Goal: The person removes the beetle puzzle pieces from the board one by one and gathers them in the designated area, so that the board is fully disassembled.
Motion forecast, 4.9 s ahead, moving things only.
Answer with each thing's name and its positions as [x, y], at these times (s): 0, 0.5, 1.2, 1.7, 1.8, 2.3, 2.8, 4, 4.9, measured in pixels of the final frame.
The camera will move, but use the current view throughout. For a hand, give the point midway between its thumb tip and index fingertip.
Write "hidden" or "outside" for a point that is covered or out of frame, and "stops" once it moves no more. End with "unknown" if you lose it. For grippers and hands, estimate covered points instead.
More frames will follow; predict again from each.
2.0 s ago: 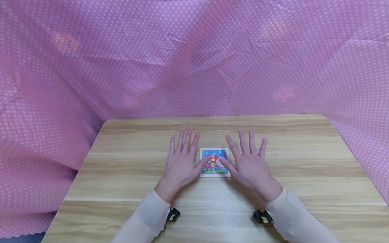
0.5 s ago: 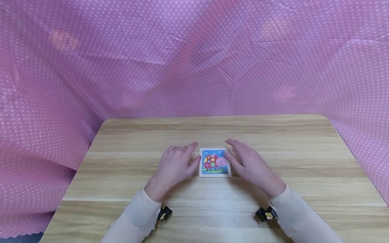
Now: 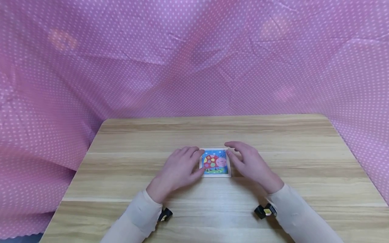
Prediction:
left hand: [202, 160] [207, 165] [210, 169] [211, 169] unknown
right hand: [223, 148] [220, 147] [215, 147] [212, 146] [212, 146] [206, 148] [204, 150] [202, 153] [201, 153]

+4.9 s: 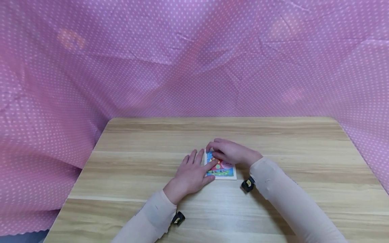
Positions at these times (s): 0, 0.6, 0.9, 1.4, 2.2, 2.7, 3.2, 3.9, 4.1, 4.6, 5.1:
blue corner puzzle piece with yellow tab: [210, 156] [210, 155] [211, 155] [211, 155] [215, 151] [217, 150] [225, 148] [234, 145] [236, 145] [240, 143] [241, 143]
right hand: [207, 154] [207, 153] [207, 153] [208, 153] [212, 147] [214, 146] [221, 145] [230, 141] [233, 141] [237, 140] [237, 139]

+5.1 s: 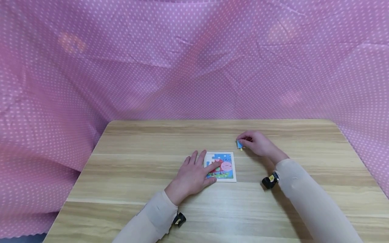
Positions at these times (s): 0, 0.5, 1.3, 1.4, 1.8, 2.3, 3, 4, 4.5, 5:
right hand: [236, 141] [236, 140] [237, 139] [237, 139] [236, 139] [236, 139] [227, 142] [215, 149] [212, 152] [210, 155]

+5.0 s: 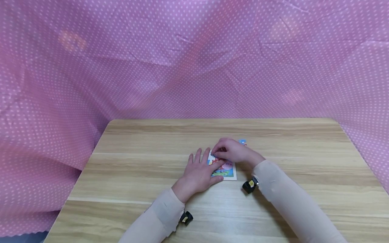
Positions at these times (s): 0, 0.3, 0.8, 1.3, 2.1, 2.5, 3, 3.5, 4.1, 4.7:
blue edge puzzle piece with red marks: [217, 155] [218, 154] [217, 154] [217, 154] [217, 154] [217, 153] [222, 150] [228, 148] [235, 145] [244, 143]
right hand: [211, 155] [211, 155] [211, 154] [211, 153] [212, 152] [212, 149] [218, 146] [223, 144] [231, 141] [240, 139]

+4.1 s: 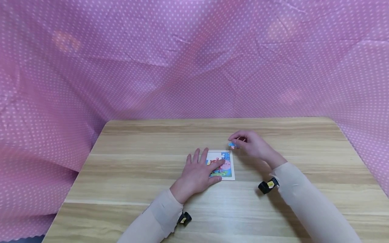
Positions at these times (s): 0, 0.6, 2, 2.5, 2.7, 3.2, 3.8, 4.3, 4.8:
blue edge puzzle piece with red marks: [233, 145] [242, 142] [250, 143] stops
right hand: [229, 141] [237, 139] [246, 140] [245, 139] [245, 138] [245, 138] [245, 138] [240, 141] [232, 146]

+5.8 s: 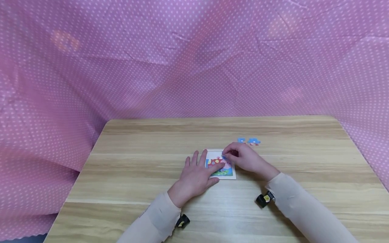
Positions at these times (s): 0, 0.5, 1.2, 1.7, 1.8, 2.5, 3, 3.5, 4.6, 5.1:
blue corner puzzle piece with antennae: [226, 155] hidden hidden [227, 154] [228, 154] [225, 153] [224, 153] [228, 153] [237, 150] [242, 149]
right hand: [222, 156] [220, 157] [220, 157] [220, 157] [220, 157] [220, 153] [221, 151] [224, 150] [234, 147] [238, 146]

